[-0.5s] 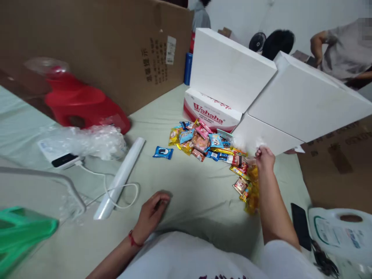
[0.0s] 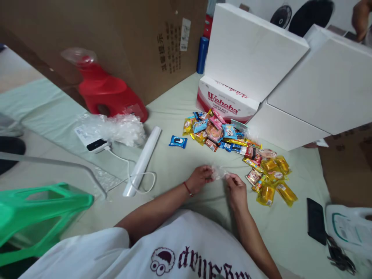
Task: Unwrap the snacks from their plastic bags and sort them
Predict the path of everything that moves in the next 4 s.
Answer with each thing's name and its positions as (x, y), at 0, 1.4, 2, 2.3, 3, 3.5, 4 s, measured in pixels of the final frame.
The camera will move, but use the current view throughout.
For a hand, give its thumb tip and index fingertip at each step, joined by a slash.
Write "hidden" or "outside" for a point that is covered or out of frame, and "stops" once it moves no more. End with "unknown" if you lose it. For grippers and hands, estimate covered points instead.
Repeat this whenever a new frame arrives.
clear plastic wrap sheet: (219, 173) (214, 178) (216, 166) (214, 169) (219, 185) (211, 182) (221, 172)
left hand: (216, 170)/(212, 171) (218, 171)/(209, 176) (216, 175)/(204, 176) (217, 182)/(209, 181) (203, 163)/(197, 165) (197, 163)/(190, 166) (204, 157)/(199, 159)
right hand: (227, 175)/(226, 175) (226, 179)/(226, 175) (238, 175)/(235, 178) (213, 169)/(212, 172) (248, 196)/(247, 198) (231, 193)/(231, 192) unknown

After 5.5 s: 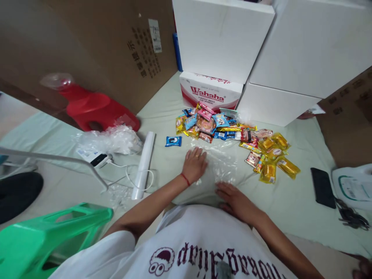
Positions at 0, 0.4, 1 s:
left hand: (206, 163)/(207, 156) (205, 178)/(209, 166) (203, 177)/(207, 166)
right hand: (223, 205)/(214, 196) (237, 142)/(233, 139) (250, 151)/(250, 148)

